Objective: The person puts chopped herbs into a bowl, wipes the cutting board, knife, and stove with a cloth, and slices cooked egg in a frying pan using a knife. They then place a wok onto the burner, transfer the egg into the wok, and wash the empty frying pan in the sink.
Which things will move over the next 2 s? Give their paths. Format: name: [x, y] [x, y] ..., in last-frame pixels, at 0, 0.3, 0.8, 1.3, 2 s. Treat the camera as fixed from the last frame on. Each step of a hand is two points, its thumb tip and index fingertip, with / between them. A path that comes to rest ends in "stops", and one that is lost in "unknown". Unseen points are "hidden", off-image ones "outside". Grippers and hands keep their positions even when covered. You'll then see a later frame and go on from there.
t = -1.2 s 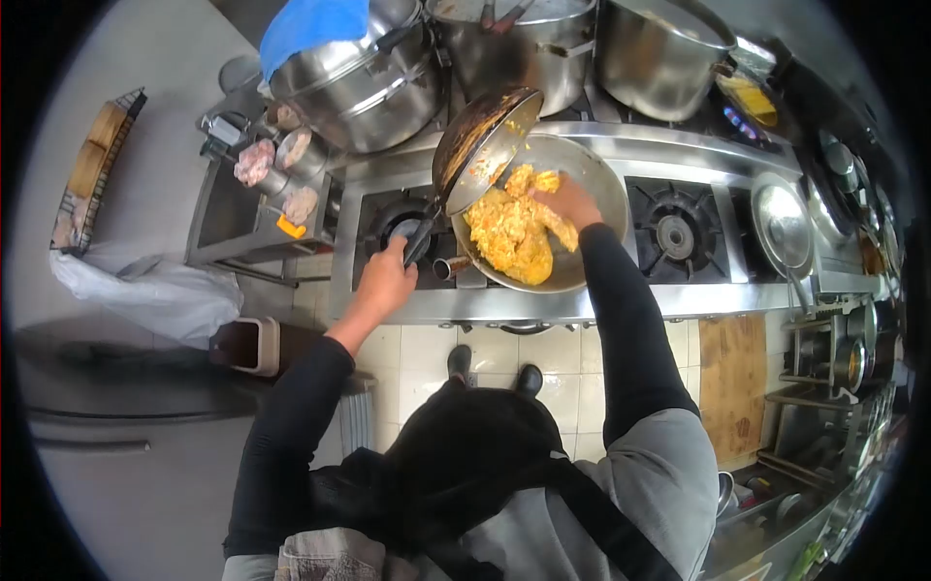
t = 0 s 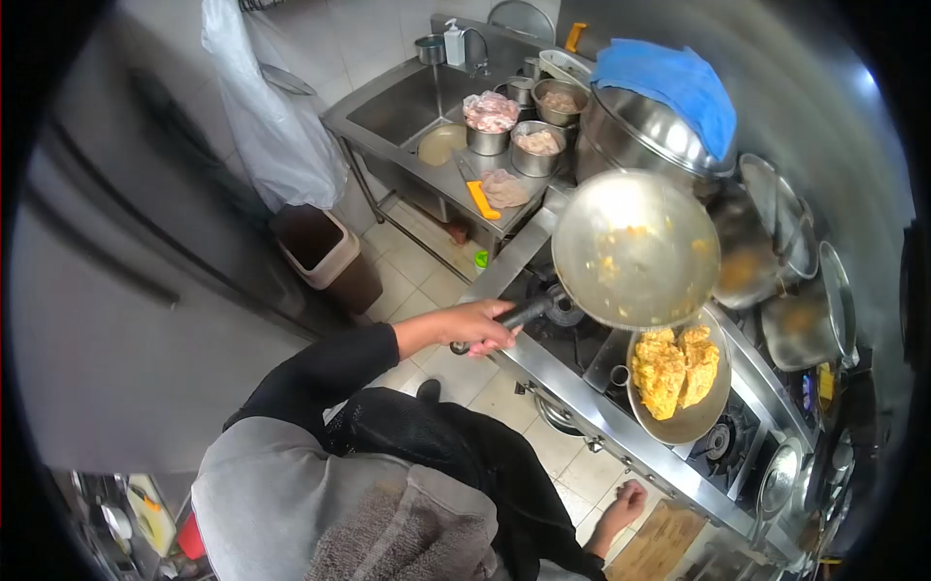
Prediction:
steel frying pan with black handle: [634, 250] [494, 60] [410, 87] [442, 100] [433, 90]
left hand: [514, 345]/[512, 335] [454, 184]/[451, 180] [399, 131]/[395, 132] [398, 128]/[395, 130] [456, 51]/[464, 53]
right hand: [631, 483]/[628, 484] [538, 454]/[542, 451] [540, 244]/[547, 239] [475, 133]/[483, 129] [444, 67]/[437, 73]

